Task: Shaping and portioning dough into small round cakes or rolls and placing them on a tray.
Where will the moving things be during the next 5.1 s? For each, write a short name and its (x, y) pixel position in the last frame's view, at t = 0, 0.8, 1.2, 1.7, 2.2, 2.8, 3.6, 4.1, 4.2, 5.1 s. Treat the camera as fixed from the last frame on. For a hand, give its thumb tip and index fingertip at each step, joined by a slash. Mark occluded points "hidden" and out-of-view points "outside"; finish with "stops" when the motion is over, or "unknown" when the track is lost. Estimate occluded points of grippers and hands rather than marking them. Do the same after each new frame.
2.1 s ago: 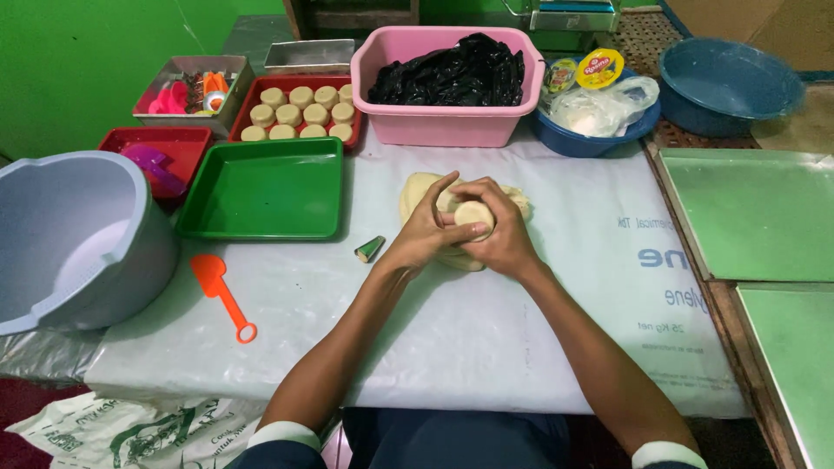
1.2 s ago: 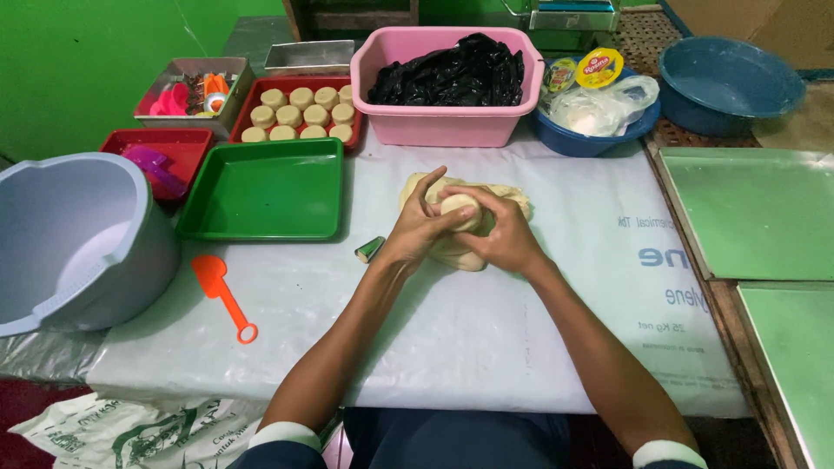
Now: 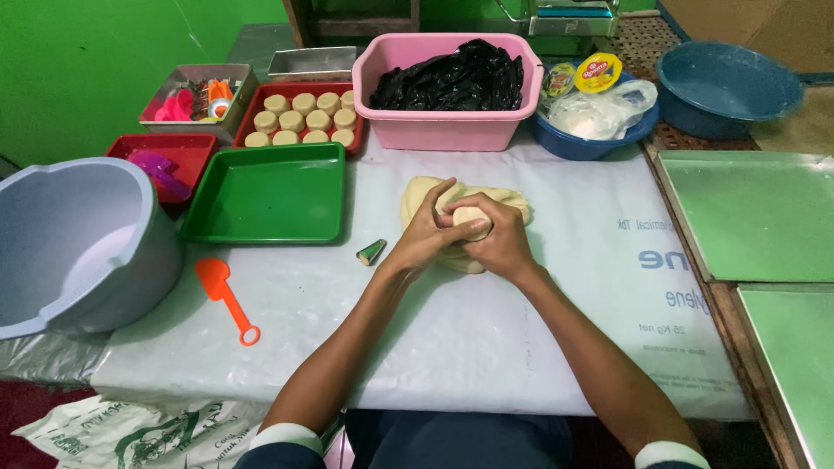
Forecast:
small round dough cake: (470, 223) (453, 201) (452, 214) (449, 218) (446, 209) (455, 209) (433, 104) (281, 162) (276, 165) (228, 173)
left hand: (475, 227)/(451, 179) (468, 206)/(469, 200) (479, 229)/(470, 223) (476, 235)/(474, 225) (459, 196)/(452, 185) (465, 211)/(438, 173) (399, 223)/(407, 206) (414, 295)/(426, 279) (413, 291)/(420, 281) (383, 271)/(389, 255)
right hand: (452, 230)/(448, 207) (453, 230)/(450, 185) (457, 226)/(443, 193) (446, 233)/(431, 211) (442, 236)/(454, 173) (451, 231)/(447, 181) (390, 97)/(384, 81) (249, 168)/(234, 150) (241, 167)/(229, 148) (346, 143)/(342, 134)

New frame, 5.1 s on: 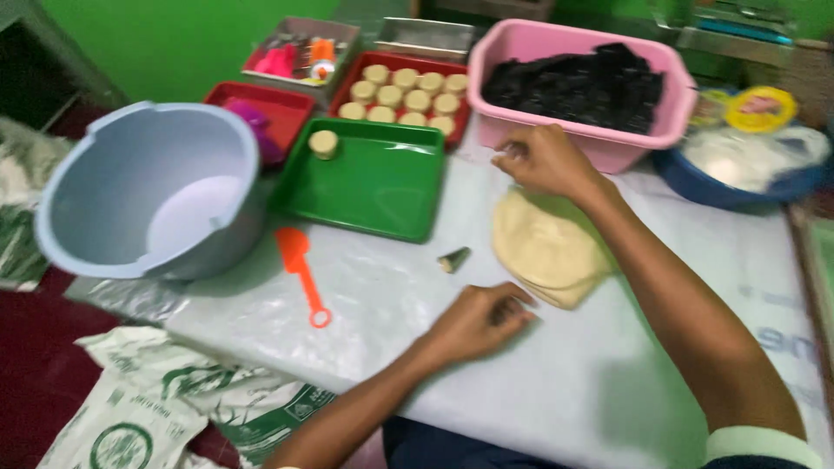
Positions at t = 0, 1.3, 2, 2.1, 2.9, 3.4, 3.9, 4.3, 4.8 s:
small round dough cake: hidden hidden hidden hidden (647, 262) (615, 258) (616, 281) (622, 282) (628, 285)
large lump of dough: (550, 245) (596, 268) (606, 276) (607, 276) (621, 297) (621, 297) (612, 285) (625, 291) (630, 291)
left hand: (520, 322)/(528, 305) (675, 314)/(663, 247) (653, 316)/(665, 251) (654, 316)/(665, 253) (608, 207)/(650, 209) (647, 252)/(654, 240) (645, 248)/(611, 293) (647, 255)/(626, 295) (650, 261)/(634, 293)
right hand: (506, 167)/(502, 154) (663, 239)/(658, 269) (674, 264)/(685, 293) (679, 269)/(688, 299) (684, 265)/(668, 250) (674, 269)/(680, 289) (663, 267)/(673, 290) (678, 263)/(689, 296) (672, 280)/(681, 304)

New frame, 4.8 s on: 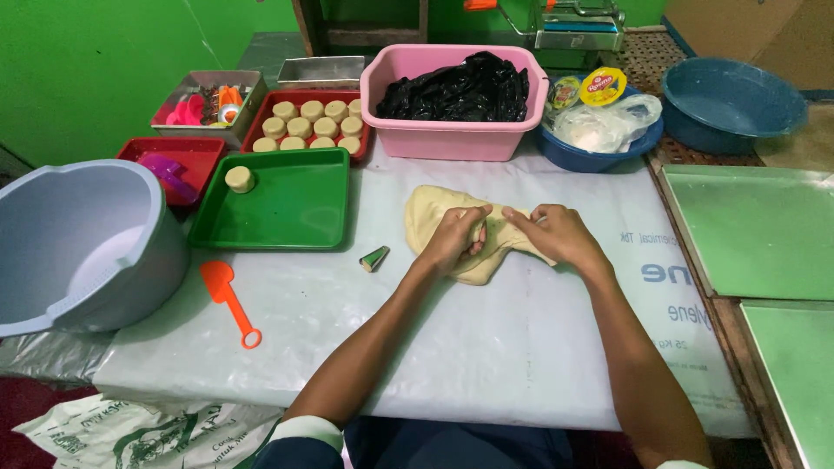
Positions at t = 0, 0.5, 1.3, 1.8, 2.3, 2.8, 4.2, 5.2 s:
small round dough cake: (478, 232) (479, 232) (475, 219) (466, 228) (467, 229) (512, 228) (465, 218) (478, 226)
left hand: (487, 206)/(485, 237) (489, 207)/(486, 235) (494, 214)/(500, 204) (458, 184)/(466, 235) (455, 194)/(474, 219) (454, 184)/(506, 189) (488, 210)/(489, 225) (497, 233)/(485, 246)
right hand: (510, 217)/(529, 238) (520, 217)/(536, 246) (488, 231)/(487, 210) (510, 206)/(508, 188) (481, 227)/(487, 191) (492, 212)/(492, 220) (516, 210)/(512, 180) (489, 217)/(484, 209)

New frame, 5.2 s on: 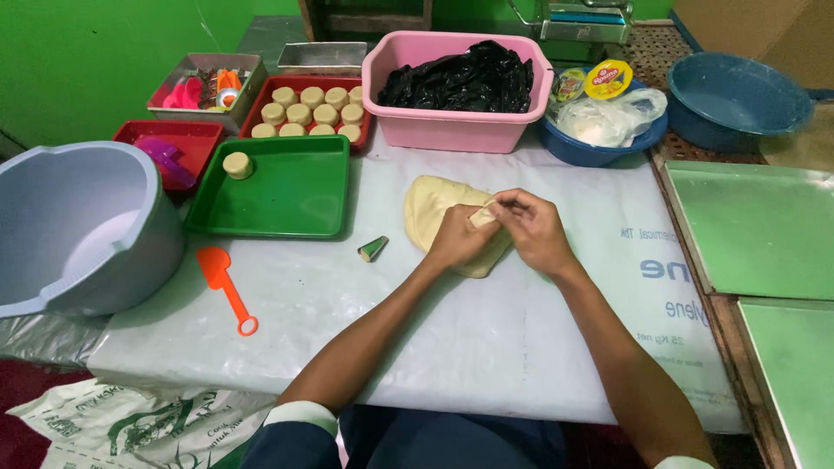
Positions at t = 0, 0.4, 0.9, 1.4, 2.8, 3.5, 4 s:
small round dough cake: (481, 218) (474, 218) (472, 221) (463, 218) (470, 227) (496, 225) hidden
left hand: (500, 225)/(487, 237) (486, 196)/(486, 229) (471, 185)/(483, 227) (467, 186)/(475, 217) (455, 187)/(492, 186) (496, 229)/(474, 169) (454, 191)/(434, 150)
right hand: (493, 208)/(487, 200) (522, 194)/(520, 190) (509, 211)/(504, 200) (495, 236)/(501, 213) (455, 222)/(461, 171) (510, 215)/(514, 140) (461, 238)/(456, 186)

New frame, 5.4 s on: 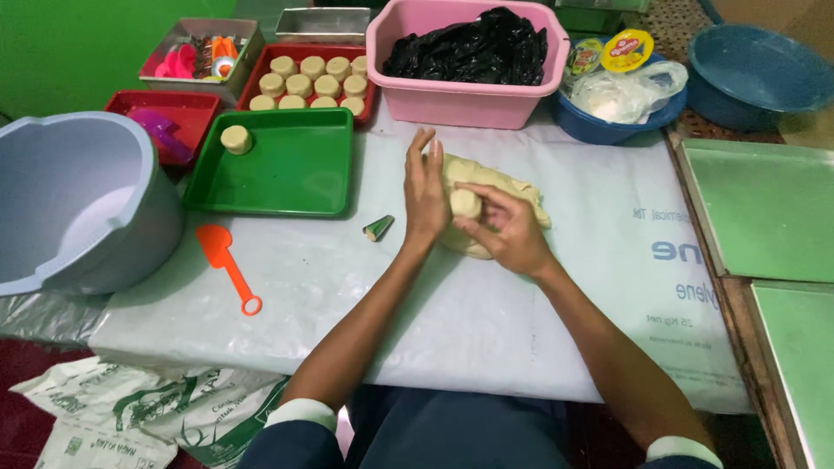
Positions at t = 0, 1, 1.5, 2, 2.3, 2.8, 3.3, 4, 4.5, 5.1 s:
small round dough cake: (465, 203) (482, 196) (493, 201) (492, 197) (488, 197) (496, 203) (489, 199) (486, 204) (492, 204) (482, 191)
left hand: (438, 147)/(434, 129) (484, 188)/(468, 156) (501, 213)/(481, 151) (491, 188)/(467, 151) (493, 203)/(470, 149) (498, 200)/(483, 160) (505, 203)/(484, 158) (494, 189)/(468, 153) (502, 210)/(478, 149) (481, 179)/(456, 152)
right hand: (454, 230)/(459, 185) (463, 216)/(482, 165) (478, 220)/(481, 184) (468, 213)/(478, 176) (471, 216)/(473, 176) (478, 213)/(477, 189) (480, 207)/(484, 182) (467, 225)/(465, 170) (477, 227)/(469, 171) (475, 215)/(476, 171)

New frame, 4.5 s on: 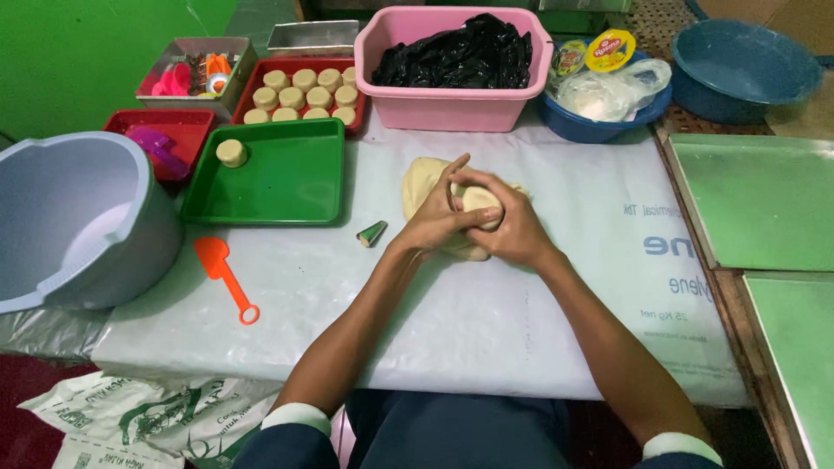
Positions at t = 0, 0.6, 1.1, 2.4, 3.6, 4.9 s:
small round dough cake: (481, 207) (471, 194) (475, 198) (467, 189) (468, 197) (476, 195)
left hand: (491, 212)/(466, 154) (469, 182)/(445, 157) (491, 209)/(468, 154) (483, 191)/(463, 156) (483, 196)/(467, 164) (479, 187)/(468, 165)
right hand: (467, 230)/(456, 175) (464, 218)/(463, 175) (466, 223)/(460, 176) (471, 216)/(468, 170) (463, 222)/(467, 183) (459, 214)/(468, 177)

